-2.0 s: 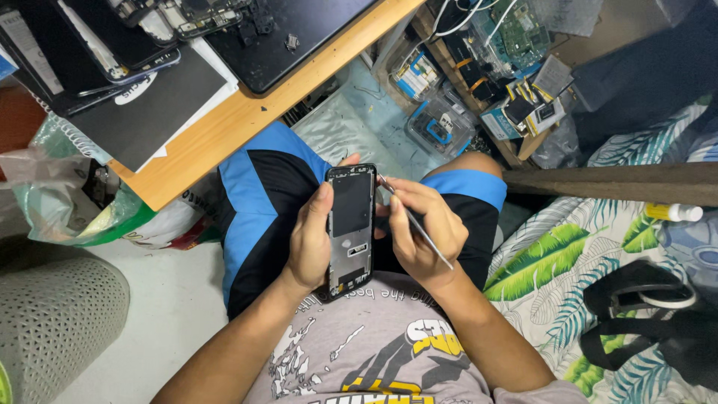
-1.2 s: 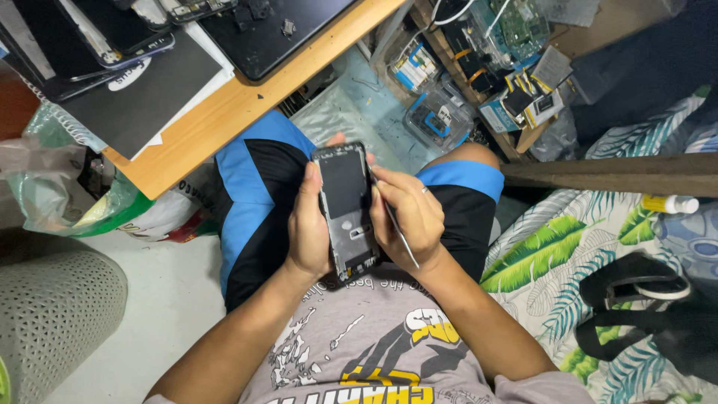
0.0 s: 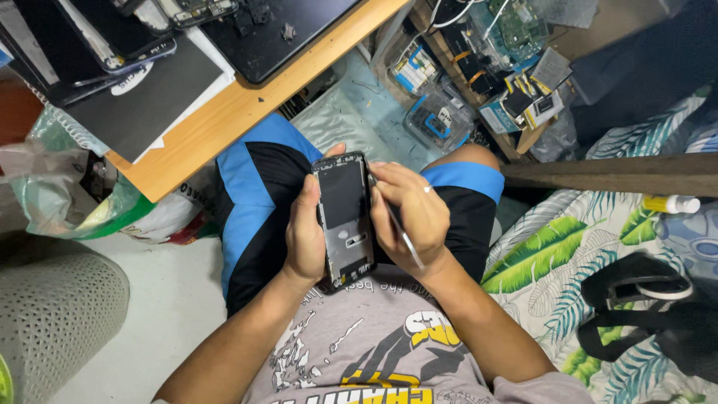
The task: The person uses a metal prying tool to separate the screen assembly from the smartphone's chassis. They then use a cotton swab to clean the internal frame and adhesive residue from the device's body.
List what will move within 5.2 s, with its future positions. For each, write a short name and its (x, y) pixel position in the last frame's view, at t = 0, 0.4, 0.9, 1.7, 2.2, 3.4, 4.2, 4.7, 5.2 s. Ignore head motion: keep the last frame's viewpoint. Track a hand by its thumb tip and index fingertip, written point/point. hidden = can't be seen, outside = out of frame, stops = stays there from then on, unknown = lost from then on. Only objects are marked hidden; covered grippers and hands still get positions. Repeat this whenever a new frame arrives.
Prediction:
black smartphone chassis: (344, 220) (336, 198) (331, 185) (318, 170) (308, 154) (333, 188) (342, 192) (344, 217) (339, 237)
thin metal prying tool: (398, 224) (397, 229) (392, 219) (392, 235) (391, 248) (380, 207) (386, 204) (421, 209) (412, 221)
left hand: (308, 177)/(340, 147) (291, 159)/(324, 124) (281, 144)/(316, 106) (261, 134)/(294, 88) (244, 122)/(277, 74) (290, 150)/(321, 114) (299, 154)/(330, 119) (311, 157)/(361, 139) (322, 167)/(379, 163)
right hand: (377, 185)/(382, 183) (377, 198)/(383, 198) (367, 177)/(374, 179) (368, 193)/(375, 193) (370, 206)/(379, 207) (359, 160)/(367, 162) (366, 157)/(371, 159) (383, 176)/(391, 172) (374, 191)/(381, 187)

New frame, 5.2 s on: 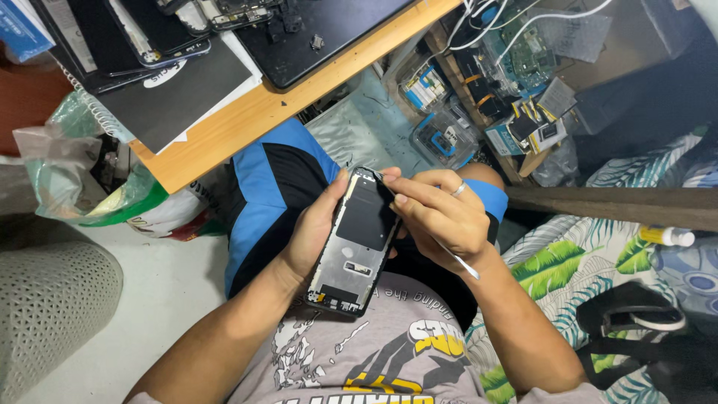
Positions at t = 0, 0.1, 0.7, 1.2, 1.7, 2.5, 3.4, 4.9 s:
black smartphone chassis: (356, 241) (353, 241) (348, 263) (347, 284) (350, 289) (349, 289) (350, 288) (377, 285)
thin metal prying tool: (431, 230) (430, 231) (435, 249) (435, 276) (426, 278) (456, 272) (453, 272) (368, 284)
left hand: (344, 172)/(398, 172) (346, 175)/(398, 176) (367, 197)/(405, 227) (388, 229)/(405, 284) (392, 239)/(406, 295) (393, 237)/(406, 294) (393, 238)/(403, 296) (395, 229)/(409, 246)
right hand: (394, 199)/(403, 195) (395, 200)/(403, 197) (396, 225)/(402, 224) (400, 270)/(402, 260) (392, 279)/(394, 267) (414, 260)/(422, 255) (412, 267)/(413, 259) (329, 289)/(325, 278)

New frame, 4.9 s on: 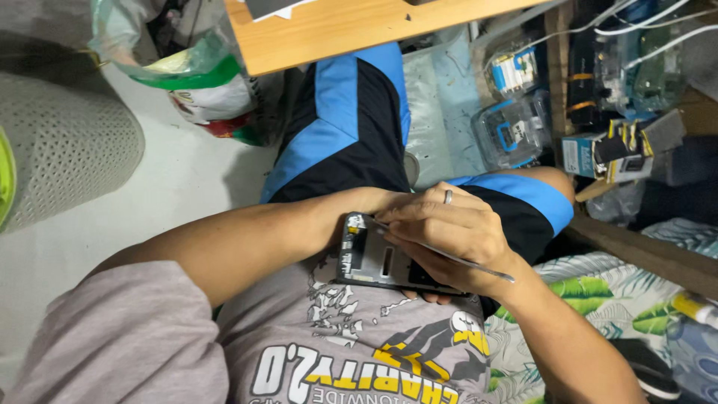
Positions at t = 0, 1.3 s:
black smartphone chassis: (398, 258) (432, 151)
thin metal prying tool: (442, 252) (448, 269)
left hand: (437, 211)/(445, 233) (489, 61)/(526, 108)
right hand: (392, 242)/(399, 228) (401, 245)/(416, 243)

